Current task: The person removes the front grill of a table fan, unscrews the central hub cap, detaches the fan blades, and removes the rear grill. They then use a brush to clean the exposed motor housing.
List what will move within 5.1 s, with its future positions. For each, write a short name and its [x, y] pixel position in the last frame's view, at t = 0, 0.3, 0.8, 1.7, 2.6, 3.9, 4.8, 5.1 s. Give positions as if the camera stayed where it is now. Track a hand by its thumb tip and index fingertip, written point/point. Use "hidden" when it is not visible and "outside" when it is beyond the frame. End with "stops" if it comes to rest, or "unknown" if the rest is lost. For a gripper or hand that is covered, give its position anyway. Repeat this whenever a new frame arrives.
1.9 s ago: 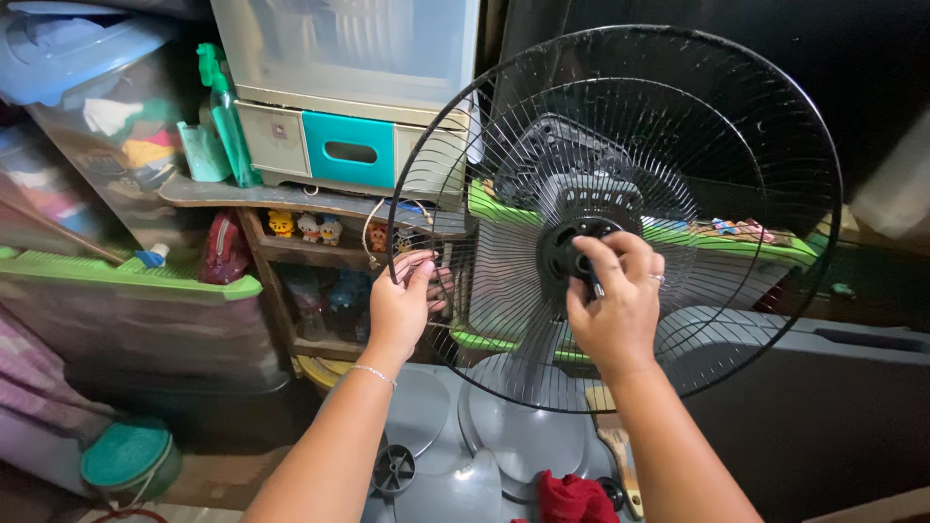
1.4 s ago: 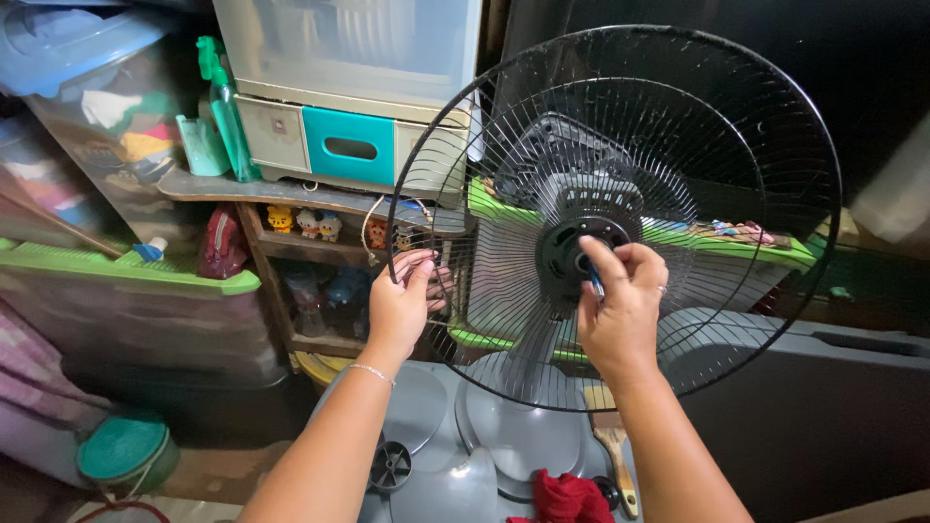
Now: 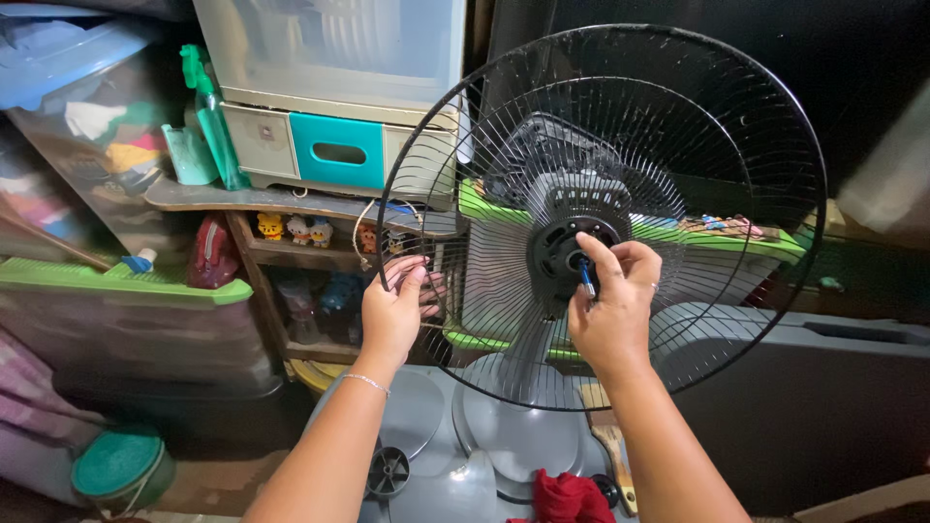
right hand: [579, 289]/[592, 235] [560, 278]/[606, 239] [567, 285]/[581, 240] [566, 285]/[587, 240] [570, 287]/[590, 240] [563, 288]/[587, 244] [577, 296]/[587, 240] [568, 296]/[577, 243]

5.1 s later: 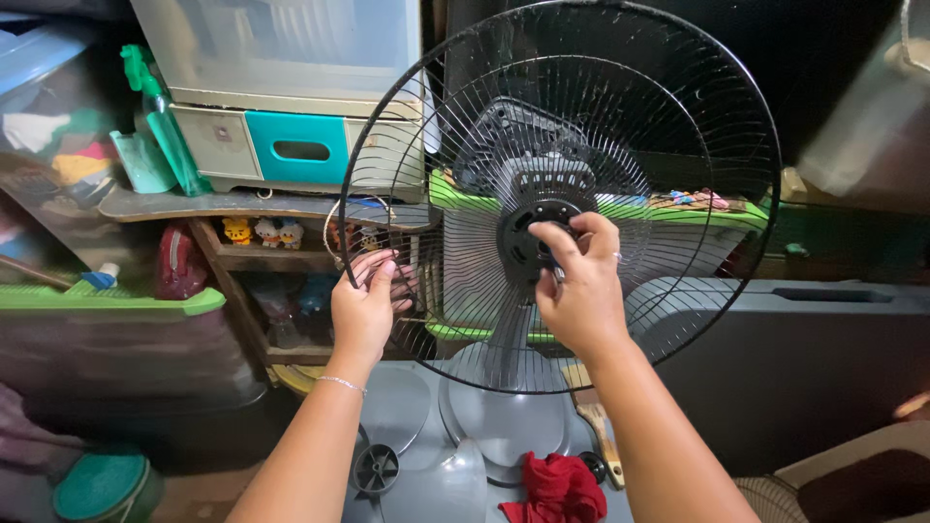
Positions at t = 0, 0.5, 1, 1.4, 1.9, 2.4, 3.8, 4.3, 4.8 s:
black plastic ring lock nut: [551, 243] [545, 241] [545, 242] [542, 239] [542, 236] [546, 241] [545, 250] [545, 261] [555, 274]
right hand: [540, 277]/[545, 224] [540, 273]/[571, 210] [535, 288]/[541, 223] [563, 281]/[555, 231] [580, 308]/[532, 246] [586, 278]/[596, 222] [563, 243]/[573, 226] [530, 274]/[550, 224] [527, 287]/[565, 234]

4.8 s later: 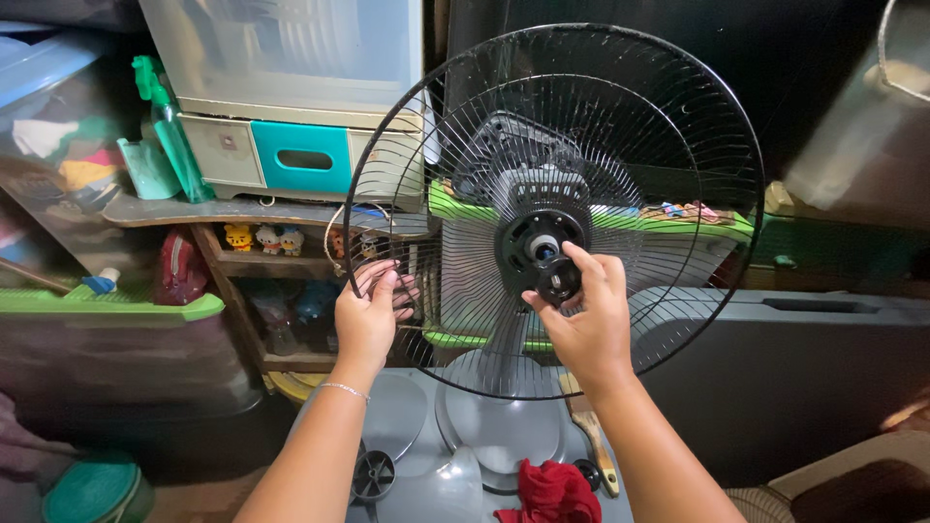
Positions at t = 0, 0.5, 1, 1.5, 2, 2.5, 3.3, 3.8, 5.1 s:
black wire fan grill with open ring hub: [549, 228] [549, 228] [553, 221] [567, 216] [570, 217] [570, 220] [564, 219] [563, 222] [572, 247]
black plastic ring lock nut: [558, 280] [550, 341] [498, 419] [500, 466] [494, 485] [496, 493] [496, 507] stops
left hand: [392, 271]/[395, 263] [393, 275]/[396, 266] [396, 279]/[391, 268] [396, 278]/[392, 269] [397, 275]/[392, 264] [397, 275]/[388, 261] [401, 268]/[369, 243] [374, 252]/[395, 247] [359, 260]/[398, 263]
right hand: [529, 295]/[565, 244] [518, 351]/[562, 306] [488, 441]/[501, 391] [493, 495]/[499, 442] [490, 513]/[496, 462] [493, 522]/[495, 470] [581, 355]/[586, 344] [586, 304]/[609, 253] [577, 283]/[608, 257]

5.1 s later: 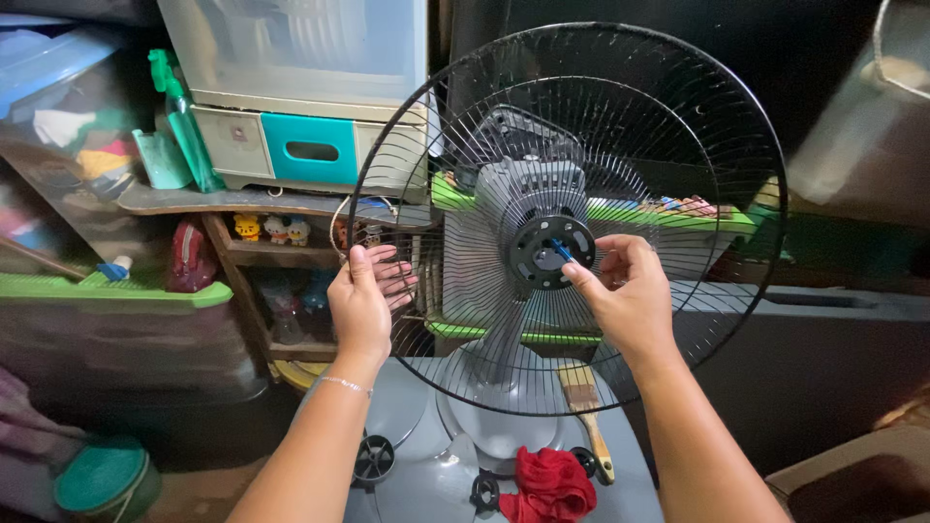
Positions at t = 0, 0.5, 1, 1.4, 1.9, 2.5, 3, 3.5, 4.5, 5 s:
black wire fan grill with open ring hub: [562, 235] [602, 242] [697, 270] [756, 271] [780, 263] [751, 335] [741, 444] [746, 489] outside outside
left hand: [353, 246]/[393, 251] [373, 237]/[416, 246] [475, 233]/[506, 230] [562, 244]/[588, 238] [672, 257]/[684, 252] [678, 320]/[685, 332] [689, 406]/[679, 407] [725, 440]/[678, 401] [696, 464]/[682, 468] [711, 472]/[689, 463]
right hand: [567, 271]/[598, 246] [626, 282]/[651, 254] [745, 319]/[775, 290] [819, 324]/[866, 293] [836, 417]/[889, 387] [906, 514]/outside outside outside outside outside

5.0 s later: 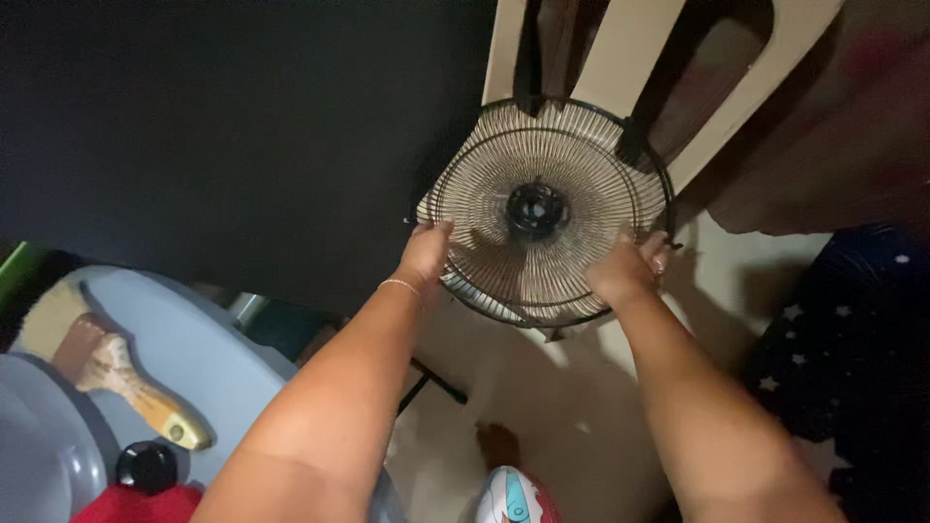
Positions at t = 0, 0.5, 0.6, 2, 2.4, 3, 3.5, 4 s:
black wire fan grill with open ring hub: [543, 208] [489, 265] stops
left hand: [449, 223]/[438, 224] [380, 254]/[327, 206] [346, 261]/[282, 204] outside unknown
right hand: [593, 277]/[629, 222] [518, 259]/[542, 179] [493, 260]/[511, 171] unknown

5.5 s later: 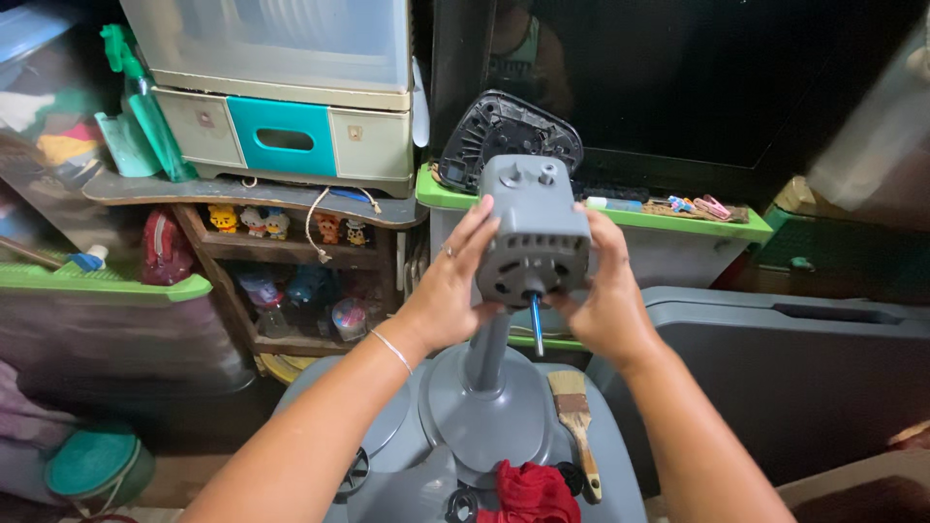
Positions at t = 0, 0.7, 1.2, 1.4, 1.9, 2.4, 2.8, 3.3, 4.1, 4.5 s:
wooden-handled paintbrush: [575, 423] [575, 423] [584, 431] [583, 422] [590, 432] [658, 354] [708, 362] [696, 346] [655, 367] [683, 349]
left hand: [498, 312]/[498, 217] [489, 308]/[502, 226] [483, 360]/[470, 264] [482, 360]/[467, 263] [475, 345]/[461, 247] [481, 321]/[503, 211] [501, 314]/[518, 216] [493, 316]/[524, 211] [544, 222]/[536, 200] [553, 223]/[557, 200]
right hand: [544, 301]/[578, 215] [580, 426]/[572, 374] [581, 434]/[569, 412] [597, 483]/[583, 472] [611, 484]/[592, 464] [682, 404]/[690, 374] [736, 410]/[768, 371] [724, 419]/[770, 386] [666, 391]/[671, 359] [702, 377]/[707, 342]

